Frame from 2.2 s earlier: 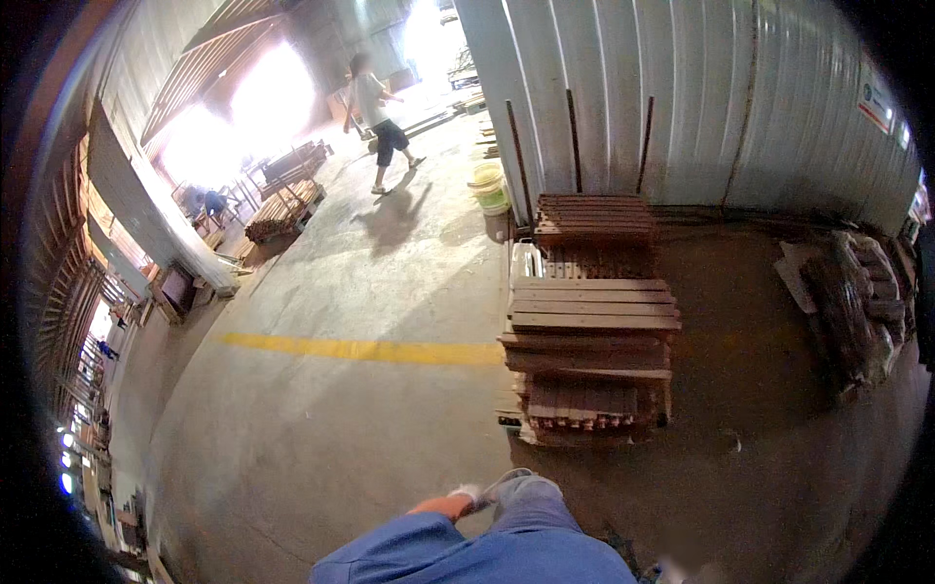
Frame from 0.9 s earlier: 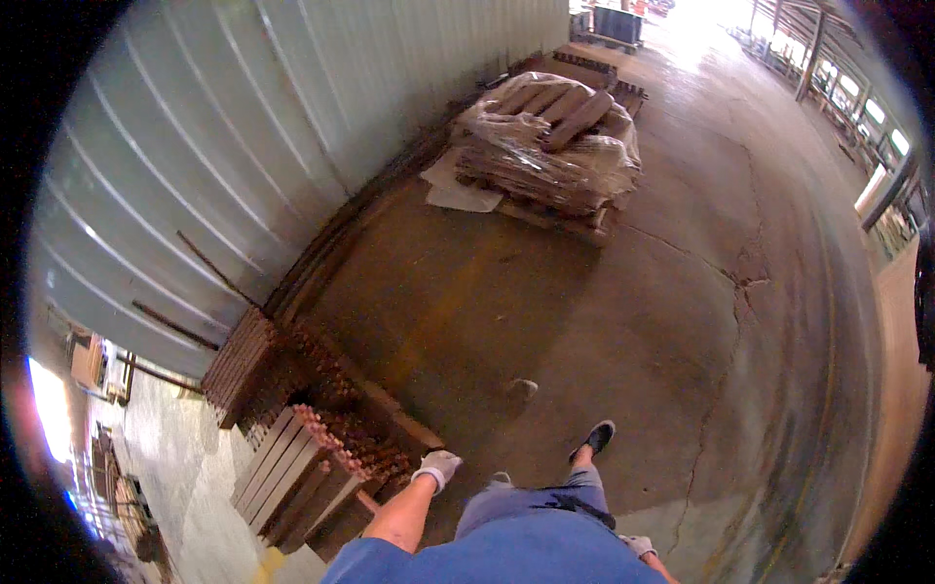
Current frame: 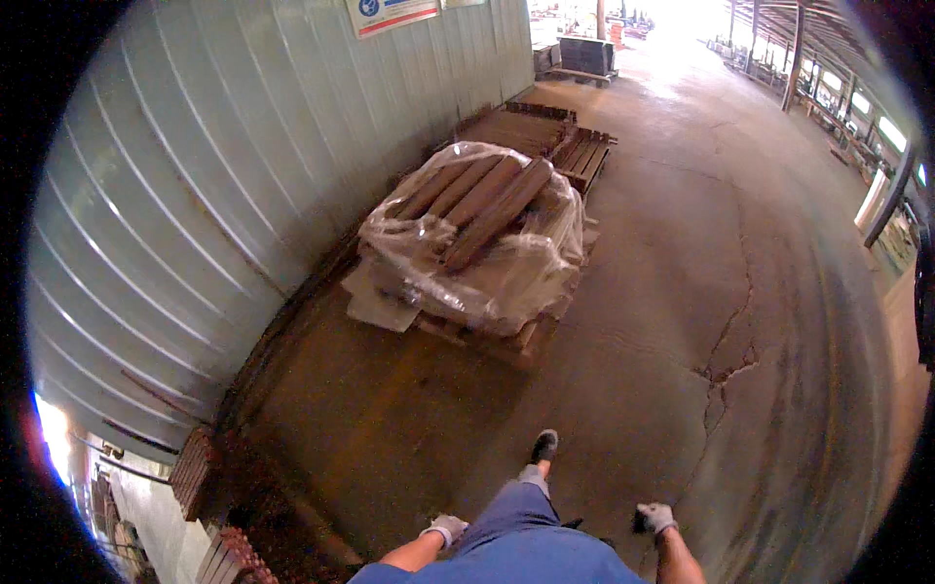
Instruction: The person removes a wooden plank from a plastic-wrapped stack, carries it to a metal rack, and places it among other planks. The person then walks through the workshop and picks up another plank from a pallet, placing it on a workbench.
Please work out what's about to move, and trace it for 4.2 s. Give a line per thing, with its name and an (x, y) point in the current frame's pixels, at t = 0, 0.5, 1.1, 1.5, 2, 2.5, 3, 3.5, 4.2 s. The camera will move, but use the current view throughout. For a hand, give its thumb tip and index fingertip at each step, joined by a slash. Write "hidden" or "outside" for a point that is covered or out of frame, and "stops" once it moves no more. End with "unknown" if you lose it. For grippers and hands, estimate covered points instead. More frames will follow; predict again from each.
left hand: (469, 527)/(462, 529) (548, 349)/(543, 353) (581, 361)/(571, 372) (611, 282)/(604, 292) (621, 185)/(616, 189) (636, 203)/(633, 210) (637, 122)/(634, 125) (640, 132)/(636, 137) (638, 93)/(636, 97)
right hand: (636, 510)/(640, 513) (654, 493)/(656, 496) (721, 309)/(722, 312) (708, 284)/(711, 292) (710, 260)/(710, 269) (708, 163)/(708, 165) (707, 179)/(707, 185) (705, 141)/(706, 144) (693, 114)/(695, 119)

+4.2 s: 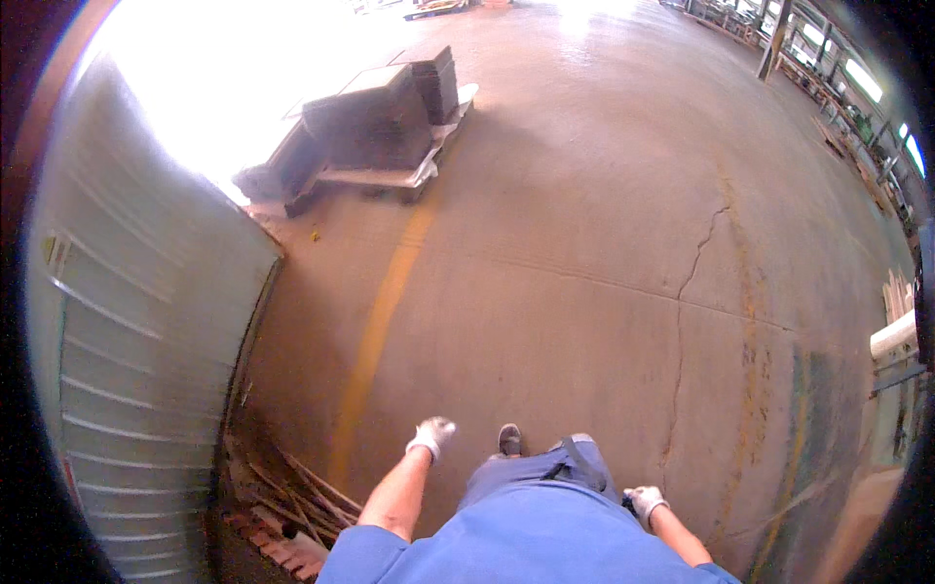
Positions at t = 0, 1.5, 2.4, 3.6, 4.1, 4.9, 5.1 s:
left hand: (454, 424)/(449, 429) (509, 106)/(507, 110) (525, 77)/(522, 83) (536, 36)/(533, 40) (529, 22)/(528, 24) (532, 10)/(531, 13) outside/(528, 0)
right hand: (622, 499)/(626, 500) (626, 182)/(626, 193) (609, 84)/(611, 89) (594, 38)/(595, 41) (589, 32)/(591, 35) (580, 16)/(583, 18) (582, 24)/(584, 28)

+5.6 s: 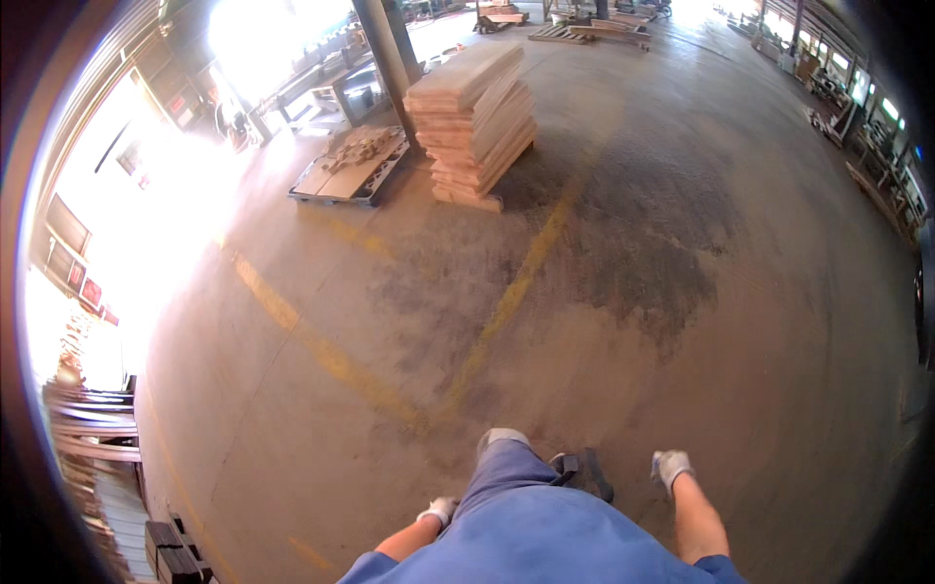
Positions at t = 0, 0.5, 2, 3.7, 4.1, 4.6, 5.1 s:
left hand: (467, 505)/(461, 504) (504, 371)/(501, 375) (547, 115)/(545, 121) (509, 80)/(511, 83) (509, 73)/(510, 76) (473, 53)/(473, 54) (476, 57)/(476, 59)
right hand: (654, 465)/(655, 469) (662, 373)/(660, 380) (646, 168)/(651, 175) (567, 65)/(570, 69) (533, 38)/(535, 42) (532, 48)/(536, 52) (518, 39)/(521, 42)

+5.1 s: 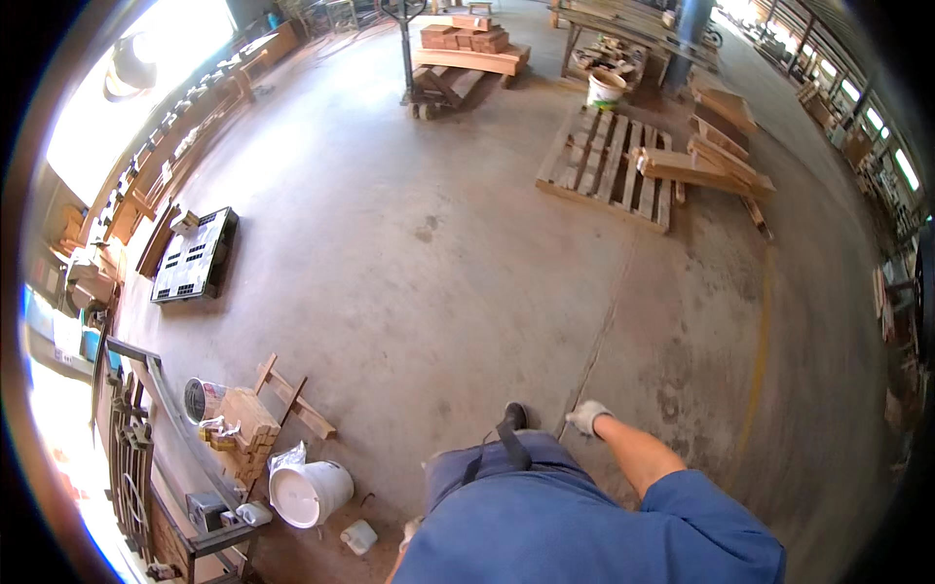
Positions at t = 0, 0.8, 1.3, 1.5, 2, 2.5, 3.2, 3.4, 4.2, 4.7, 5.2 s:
left hand: (427, 514)/(429, 513) (337, 318)/(341, 321) (343, 315)/(344, 321) (346, 298)/(350, 308) (312, 212)/(314, 220) (306, 170)/(307, 175) (321, 145)/(321, 150) (317, 129)/(317, 134) (335, 110)/(335, 115) (354, 80)/(353, 84) (380, 55)/(380, 56)
right hand: (573, 423)/(577, 423) (507, 329)/(511, 335) (455, 228)/(462, 233) (415, 169)/(424, 175) (413, 166)/(417, 170) (398, 140)/(400, 146) (380, 103)/(384, 106) (387, 103)/(388, 106) (403, 68)/(402, 72) (400, 71)/(398, 74) (387, 71)/(383, 73)

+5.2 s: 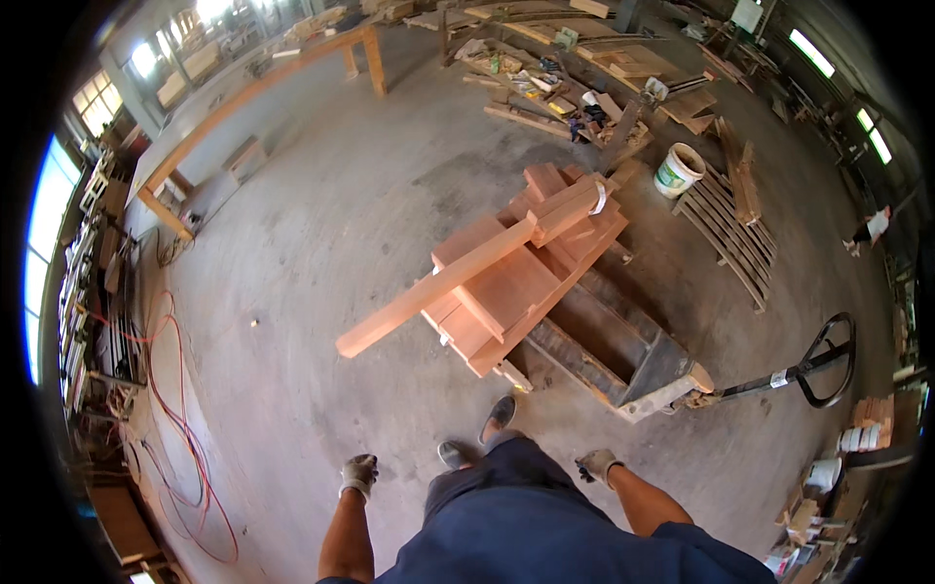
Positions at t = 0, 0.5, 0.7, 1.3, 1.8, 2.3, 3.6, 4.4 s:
long narrow wooden plank with label: (475, 263) (475, 263) (475, 263) (475, 263) (475, 263) (475, 263) (475, 263) (502, 246)
short wide reddish wooden board: (570, 215) (570, 215) (570, 215) (570, 215) (570, 215) (570, 215) (581, 223) (580, 338)
left hand: (374, 457)/(376, 457) (404, 415)/(403, 417) (399, 379)/(386, 372) (410, 336)/(393, 310) (408, 345)/(395, 320) (405, 348)/(395, 327) (405, 341)/(398, 324) (402, 340)/(394, 323)
right hand: (575, 458)/(576, 468) (569, 416)/(566, 422) (570, 421)/(568, 428) (513, 431)/(510, 440) (540, 285)/(544, 291) (551, 243)/(553, 252) (553, 239)/(564, 252) (579, 374)/(577, 381)

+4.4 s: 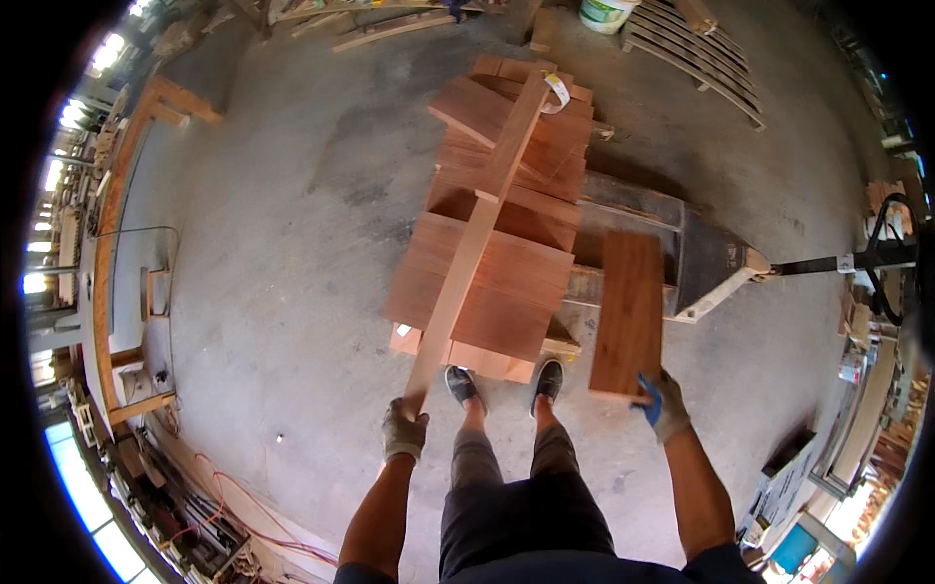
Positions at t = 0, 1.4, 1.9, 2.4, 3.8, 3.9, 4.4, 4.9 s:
long narrow wooden plank with label: (469, 255) (467, 275) (471, 310) (464, 351) (275, 461) (265, 449) (175, 431) (145, 408)
short wide reddish wooden board: (628, 314) (530, 301) (535, 326) (535, 326) hidden hidden hidden hidden
left hand: (426, 417)/(403, 401) (443, 407)/(423, 391) (440, 450)/(425, 441) (417, 497)/(405, 483) (315, 540)/(305, 531) (303, 535)/(293, 524) (226, 502)/(225, 496) (183, 477)/(179, 470)
right hand: (650, 376)/(644, 366) (521, 320)/(537, 322) (505, 209)/(494, 226) (503, 289)/(500, 273) (240, 377)/(252, 366) (230, 354)/(248, 351) (135, 357)/(149, 346) (115, 351)/(129, 341)

